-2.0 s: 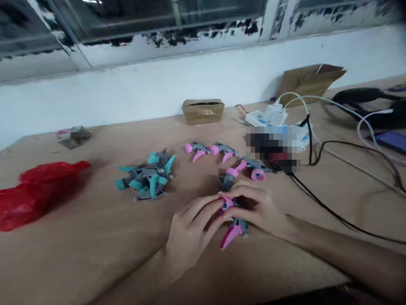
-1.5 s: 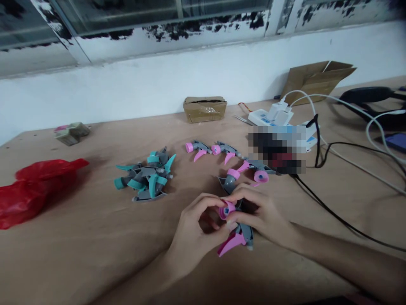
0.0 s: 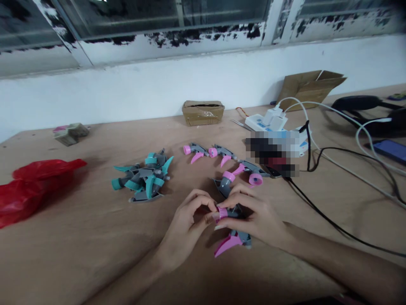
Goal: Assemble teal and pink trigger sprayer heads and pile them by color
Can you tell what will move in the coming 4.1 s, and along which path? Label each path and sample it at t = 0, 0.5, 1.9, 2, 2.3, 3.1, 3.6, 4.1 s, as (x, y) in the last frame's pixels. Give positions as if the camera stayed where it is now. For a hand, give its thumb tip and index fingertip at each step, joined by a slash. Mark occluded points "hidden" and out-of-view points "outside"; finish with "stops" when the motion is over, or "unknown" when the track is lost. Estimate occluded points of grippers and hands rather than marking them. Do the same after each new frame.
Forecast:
pink and grey trigger sprayer head: (235, 228) (237, 223) (238, 236) (233, 231) (227, 226) (229, 225) (229, 229) (231, 229)
small white gasket washer: hidden (210, 203) (213, 201) (216, 204) (222, 210) (223, 213) (224, 218) hidden
left hand: (217, 212)/(216, 219) (204, 200)/(205, 204) (210, 207)/(214, 205) (210, 210)/(216, 206) (213, 218)/(226, 214) (225, 241)/(231, 225) (229, 249)/(233, 230) (228, 244)/(231, 228)
right hand: (220, 225)/(222, 212) (220, 215)/(224, 201) (220, 240)/(225, 220) (218, 235)/(220, 217) (220, 228)/(220, 209) (222, 224)/(221, 212) (220, 231)/(219, 214) (219, 232)/(221, 216)

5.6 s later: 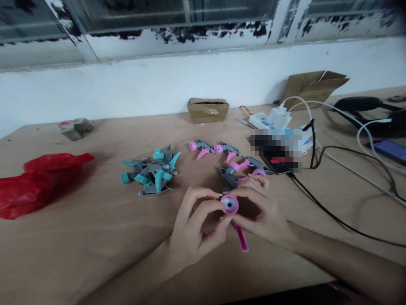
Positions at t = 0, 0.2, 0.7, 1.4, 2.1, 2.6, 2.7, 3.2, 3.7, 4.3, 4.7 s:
pink and grey trigger sprayer head: (233, 213) (228, 199) (198, 167) (206, 161) stops
pink and grey trigger sprayer head: (228, 150) (228, 150) (226, 148) (224, 145) (237, 208) (240, 214) (241, 213) (239, 217) (242, 216) (243, 206) (241, 213)
small white gasket washer: (230, 204) (222, 192) hidden hidden hidden hidden hidden hidden hidden hidden hidden
small white gasket washer: hidden hidden hidden hidden (231, 199) (234, 206) (233, 205) hidden hidden (224, 205) (228, 203)
left hand: (223, 217)/(227, 209) (201, 191)/(202, 186) (190, 181)/(192, 175) (204, 188)/(204, 184) (223, 211)/(225, 205) (229, 221)/(237, 205) (230, 220)/(237, 205) (226, 207)/(233, 211) (230, 211)/(229, 213) (216, 202)/(219, 205) (222, 208)/(228, 209)
right hand: (226, 215)/(228, 200) (217, 203)/(220, 186) (190, 155)/(203, 153) (215, 150)/(217, 144) (227, 211)/(229, 198) (230, 222)/(229, 204) (231, 221)/(228, 203) (228, 227)/(225, 206) (228, 230)/(225, 207) (230, 219)/(228, 197) (228, 229)/(229, 204)

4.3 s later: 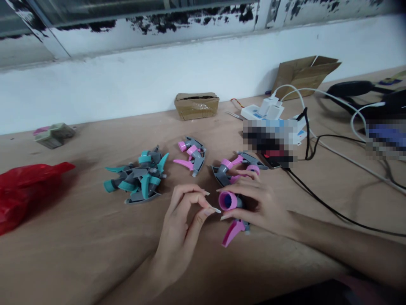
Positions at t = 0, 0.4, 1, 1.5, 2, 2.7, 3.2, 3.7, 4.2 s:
pink and grey trigger sprayer head: (235, 210) (232, 219) (234, 219) (235, 222) (237, 224) (235, 223) (233, 227) (231, 232) (231, 237)
small white gasket washer: (216, 210) (219, 208) (225, 213) (226, 215) hidden hidden (231, 216) (228, 219) hidden
left hand: (207, 207)/(210, 210) (213, 214)/(219, 215) (221, 223)/(226, 224) (222, 218)/(221, 217) (220, 219)/(224, 218) (220, 217)/(225, 217) (225, 237)/(231, 226) (233, 250)/(232, 229) (234, 251)/(231, 229)
right hand: (222, 224)/(220, 200) (221, 235)/(221, 208) (223, 233)/(223, 207) (224, 238)/(224, 213) (223, 237)/(224, 214) (223, 236)/(222, 212) (228, 236)/(224, 212) (224, 235)/(223, 214) (222, 245)/(222, 222)

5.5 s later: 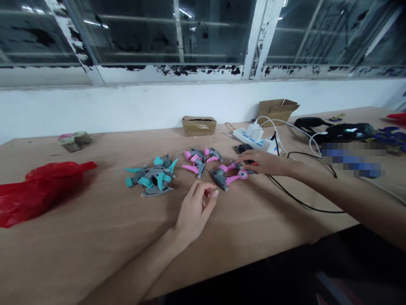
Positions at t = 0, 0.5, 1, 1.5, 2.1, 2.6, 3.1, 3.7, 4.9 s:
pink and grey trigger sprayer head: (243, 169) (242, 167) (244, 163) (223, 180) (226, 181) (226, 180) (226, 176) (216, 190) (201, 188)
pink and grey trigger sprayer head: (221, 178) (222, 176) (225, 195) (237, 212) stops
left hand: (214, 193)/(216, 191) (229, 195)/(230, 178) (234, 208)/(227, 192) (211, 190)/(215, 184) (223, 203)/(224, 182) (220, 193)/(222, 182) (215, 188)/(214, 179) (228, 203)/(221, 184) (204, 193)/(205, 187)
right hand: (241, 168)/(233, 165) (242, 176)/(234, 171) (242, 170)/(240, 162) (223, 185)/(219, 177) (224, 187)/(222, 183) (223, 184)/(221, 186) (221, 187)/(226, 176) (221, 197)/(217, 182) (208, 192)/(200, 183)

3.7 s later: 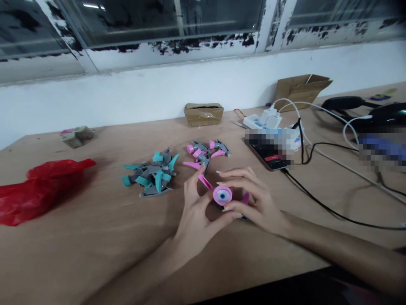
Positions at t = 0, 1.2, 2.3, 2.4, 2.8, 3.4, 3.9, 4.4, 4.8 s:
pink and grey trigger sprayer head: (220, 194) (202, 191) (208, 189) (208, 188) (204, 185) (206, 181) (204, 191) (202, 192) (200, 191)
left hand: (234, 211)/(226, 187) (207, 196)/(208, 188) (206, 194)/(209, 185) (206, 194)/(209, 185) (211, 194)/(208, 174) (208, 189)/(209, 175) (214, 195)/(212, 185) (212, 195)/(212, 183) (207, 193)/(208, 186)
right hand: (225, 206)/(221, 188) (211, 197)/(201, 187) (217, 197)/(206, 183) (217, 197)/(206, 182) (215, 191)/(211, 180) (215, 186)/(214, 180) (216, 189)/(213, 187) (213, 190)/(207, 192) (208, 190)/(204, 189)

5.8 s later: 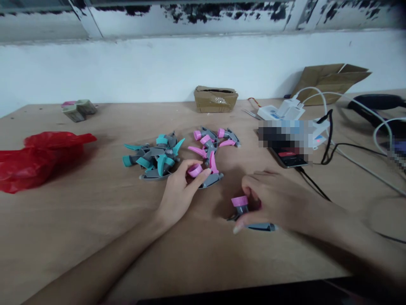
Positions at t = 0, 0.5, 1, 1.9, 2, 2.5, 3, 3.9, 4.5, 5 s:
pink and grey trigger sprayer head: (206, 175) (205, 198) stops
pink and grey trigger sprayer head: (250, 215) (244, 202) (235, 189) (234, 190) (234, 190) (233, 191) (245, 176) (242, 196) stops
small white gasket washer: hidden hidden hidden hidden hidden hidden (206, 165) (232, 190) (231, 192) (233, 194)
left hand: (206, 171)/(203, 166) (211, 184)/(215, 183) (218, 189)/(219, 177) (218, 197)/(224, 184) (217, 196)/(224, 183) (210, 185)/(214, 186) (200, 170)/(205, 171) (225, 195)/(223, 199) (226, 195)/(222, 201) (227, 198)/(230, 198)
right hand: (238, 229)/(251, 201) (255, 216)/(234, 195) (229, 173)/(228, 189) (228, 182)/(231, 189) (228, 182)/(231, 189) (225, 188)/(229, 188) (243, 159)/(238, 173) (232, 166)/(229, 185) (231, 169)/(229, 186) (229, 171)/(228, 187)

